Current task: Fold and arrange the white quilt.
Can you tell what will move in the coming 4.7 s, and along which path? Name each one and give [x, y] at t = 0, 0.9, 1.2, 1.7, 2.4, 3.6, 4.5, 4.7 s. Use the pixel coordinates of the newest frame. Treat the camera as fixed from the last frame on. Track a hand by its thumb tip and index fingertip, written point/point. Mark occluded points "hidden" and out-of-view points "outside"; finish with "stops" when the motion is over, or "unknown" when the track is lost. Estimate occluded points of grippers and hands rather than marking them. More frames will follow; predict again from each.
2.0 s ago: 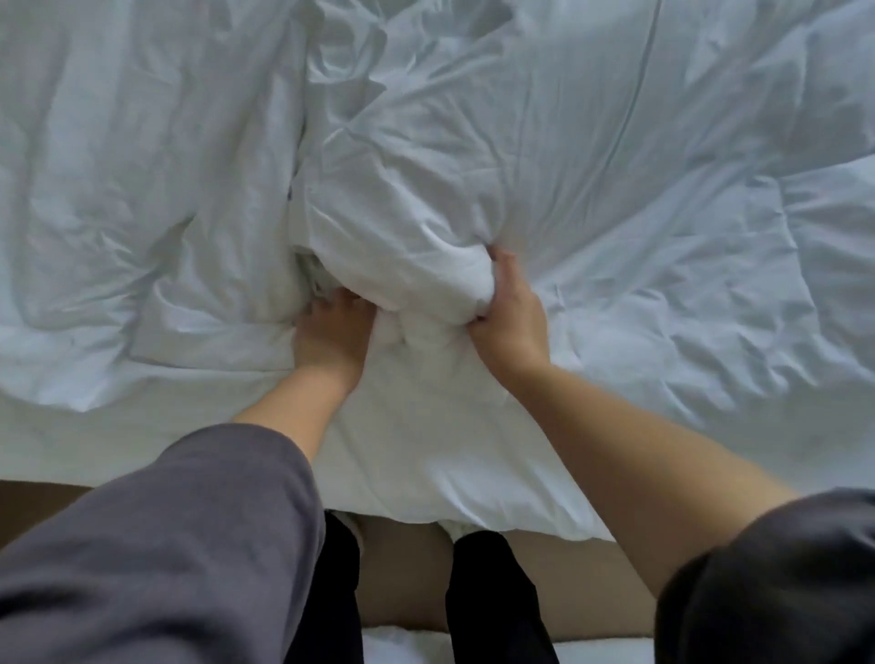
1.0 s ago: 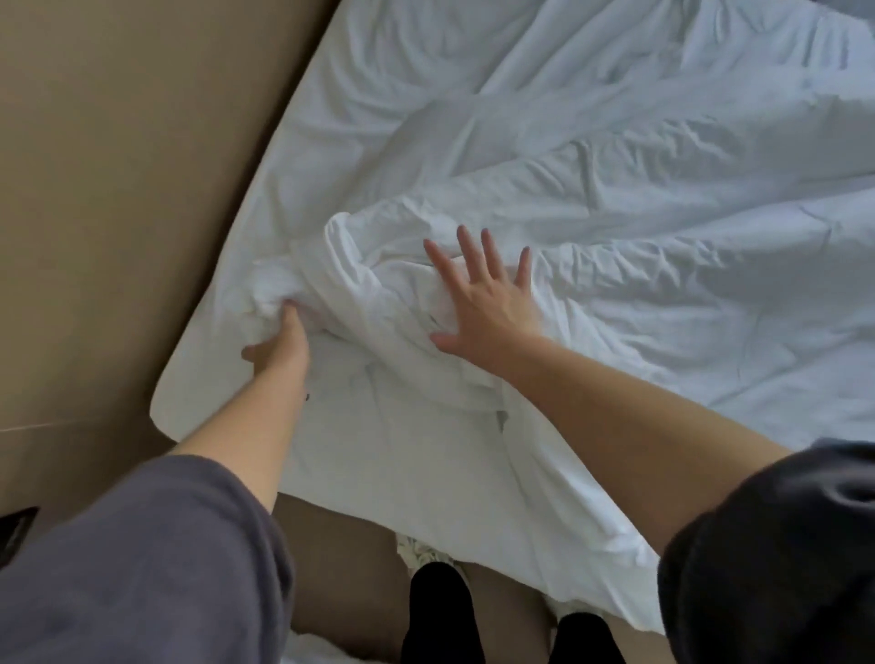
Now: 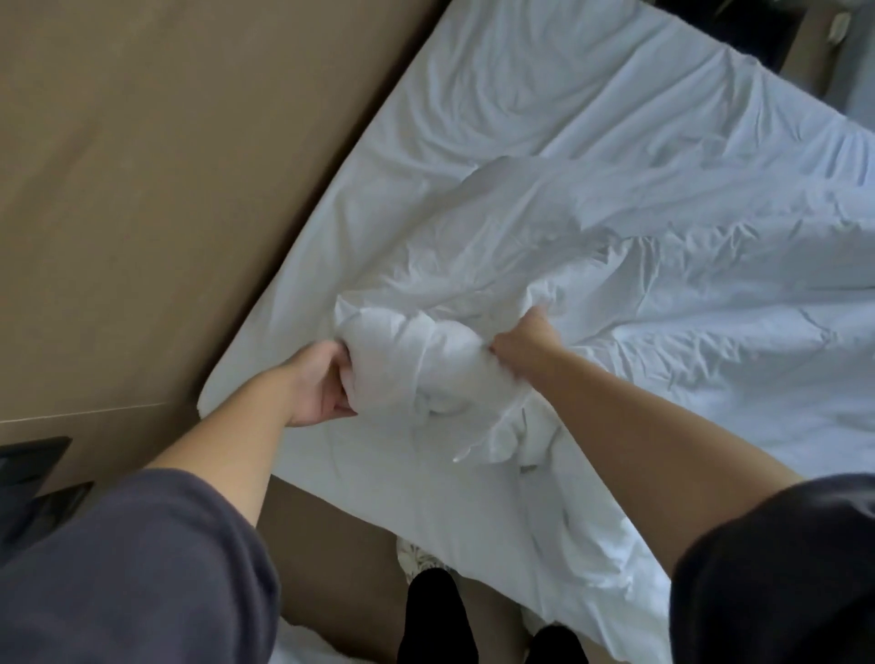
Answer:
white quilt: [656, 322] [824, 245] [843, 188] [765, 285] [727, 439] [714, 379] [754, 453] [666, 413]
left hand: [363, 366]/[386, 366] outside outside [512, 301]/[485, 238] [559, 474]/[555, 448] [541, 478]/[568, 506] [395, 577]/[371, 604] [381, 554]/[360, 585]
right hand: [489, 341]/[512, 322] [587, 76]/outside outside [604, 346]/[623, 300] [622, 520]/[620, 507] [640, 462]/[635, 468] [438, 466]/[453, 403] [372, 455]/[381, 415]

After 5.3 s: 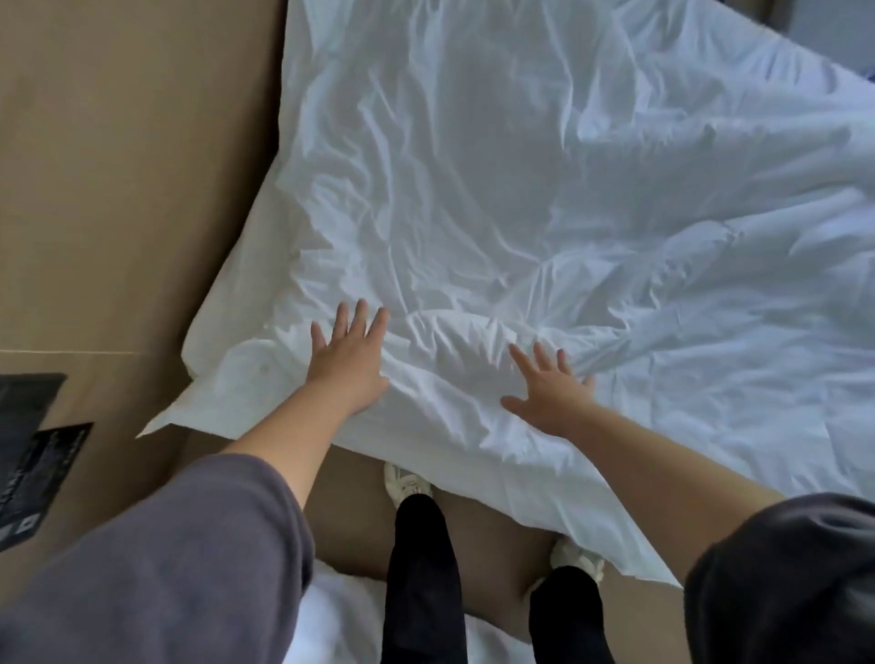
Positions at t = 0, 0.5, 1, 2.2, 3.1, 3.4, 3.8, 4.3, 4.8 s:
white quilt: [588, 253] [588, 253] [588, 253] outside outside outside outside outside outside
left hand: [382, 370]/[380, 301] [600, 481]/[601, 428] [797, 574]/[782, 519] outside outside outside outside outside outside
right hand: [500, 395]/[512, 340] [682, 509]/[692, 457] [869, 606]/outside outside outside outside outside outside outside

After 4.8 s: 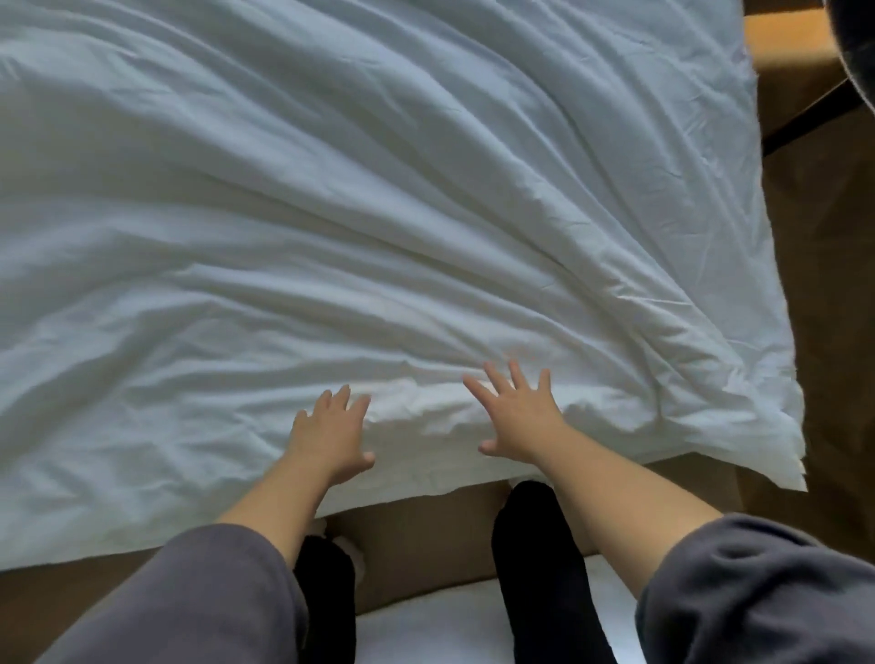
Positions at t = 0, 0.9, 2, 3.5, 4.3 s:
white quilt: [369, 240] [191, 339] outside outside outside
left hand: [372, 449]/[366, 387] [135, 512]/[150, 472] outside outside outside
right hand: [475, 441]/[466, 368] [257, 495]/[258, 442] outside outside outside

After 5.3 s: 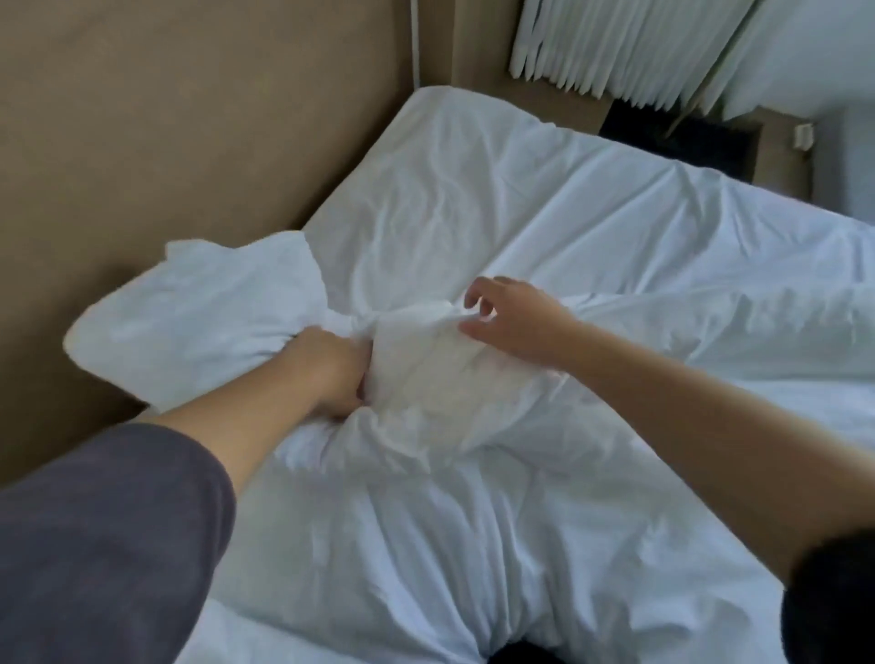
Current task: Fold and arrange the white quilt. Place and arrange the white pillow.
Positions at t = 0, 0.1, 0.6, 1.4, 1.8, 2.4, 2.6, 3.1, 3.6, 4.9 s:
white quilt: [492, 452] [474, 483] [497, 620] [605, 241] [527, 290] [542, 292] [561, 289] [649, 353] [764, 417] [844, 606]
left hand: [371, 402]/[369, 359] [360, 450]/[364, 401] [325, 497]/[336, 441] outside [513, 269]/[479, 230] [555, 313]/[487, 246] [551, 315]/[485, 247] [540, 300]/[496, 257] [779, 331]/[782, 270] [849, 477]/outside
right hand: [458, 328]/[470, 311] [482, 374]/[493, 307] [544, 599]/[531, 495] [838, 23]/[827, 32] [575, 259]/[591, 228] [582, 270]/[595, 242] [632, 283]/[644, 251] [804, 349]/[867, 332] [819, 359]/[852, 332] outside

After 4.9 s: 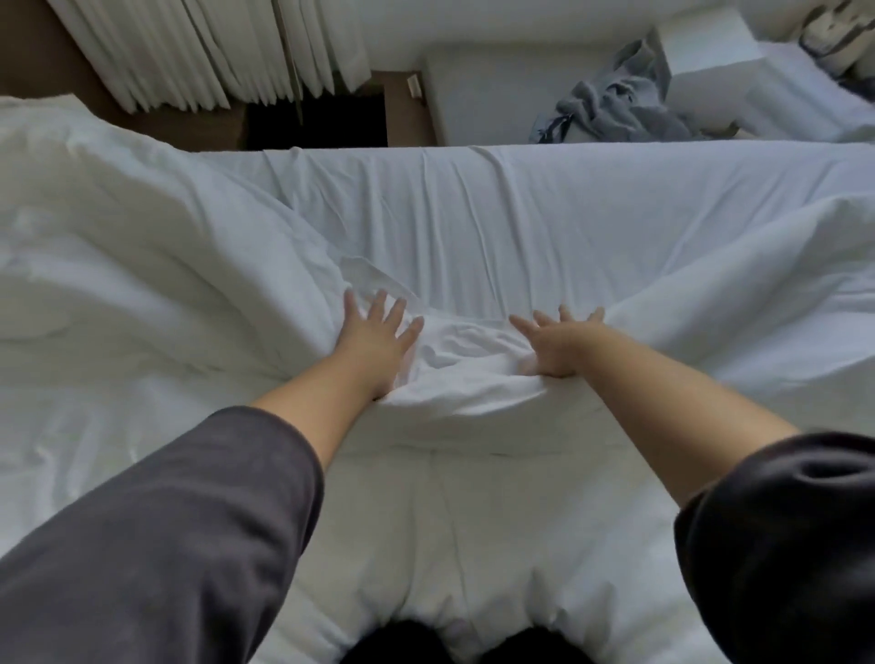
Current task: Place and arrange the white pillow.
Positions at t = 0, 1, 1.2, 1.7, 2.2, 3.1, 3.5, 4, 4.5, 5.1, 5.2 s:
white quilt: [451, 465] [468, 323] [464, 324] [483, 305] [505, 306] [636, 342] [731, 371] [758, 405] [803, 356] [737, 273] [730, 271]
left hand: [405, 366]/[417, 313] [473, 270]/[436, 224] [475, 275]/[432, 220] [473, 285]/[437, 221] [512, 289]/[444, 276] [539, 261]/[513, 238] [678, 297]/[668, 283] [756, 344]/[708, 322] [737, 212]/[727, 204] [733, 261]/[690, 219] [727, 258]/[685, 214]
right hand: [519, 363]/[517, 316] [496, 281]/[527, 228] [488, 279]/[530, 226] [480, 271]/[530, 227] [485, 271]/[527, 221] [714, 279]/[716, 275] [769, 267]/[773, 277] [864, 327]/[842, 321] outside [781, 227]/[801, 200] [769, 223]/[797, 191]

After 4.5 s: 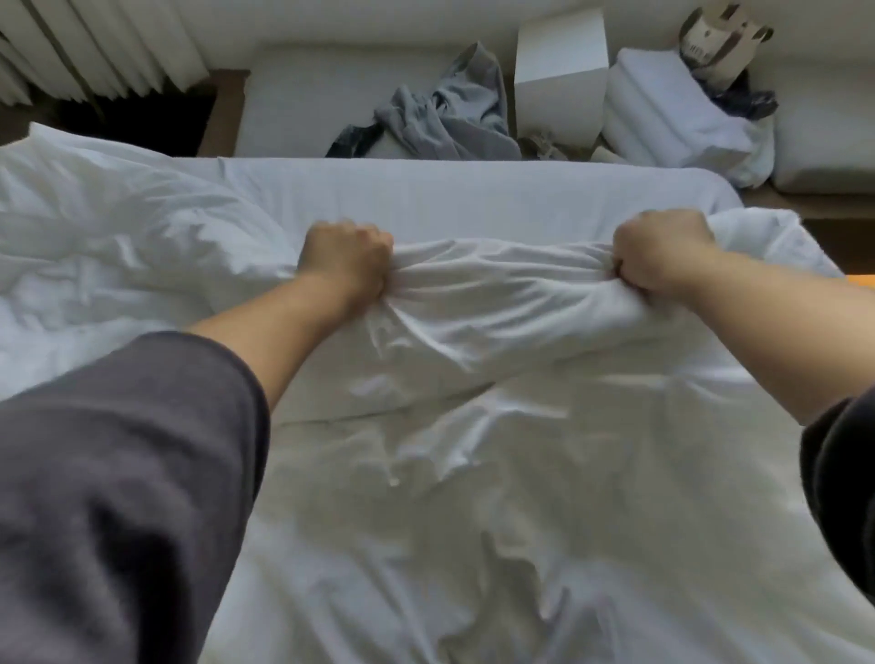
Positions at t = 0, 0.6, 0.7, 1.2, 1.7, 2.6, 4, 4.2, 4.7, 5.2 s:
white quilt: [465, 438] [482, 319] [480, 316] [484, 309] [495, 301] [510, 276] [308, 367] [227, 394] [209, 385] [106, 515]
left hand: [374, 257]/[374, 245] [469, 306]/[434, 253] [469, 302]/[435, 247] [494, 313]/[441, 245] [492, 316]/[439, 248] [489, 317]/[440, 248] [218, 402]/[209, 362] [136, 462]/[133, 416] [142, 451]/[149, 398] [65, 573]/[77, 504]
right hand: [624, 252]/[628, 247] [538, 267]/[574, 235] [532, 261]/[576, 224] [551, 239]/[578, 220] [632, 235]/[636, 229] [730, 93]/[731, 85] [323, 381]/[354, 341] [247, 438]/[288, 391] [223, 470]/[251, 410] [175, 552]/[214, 486]

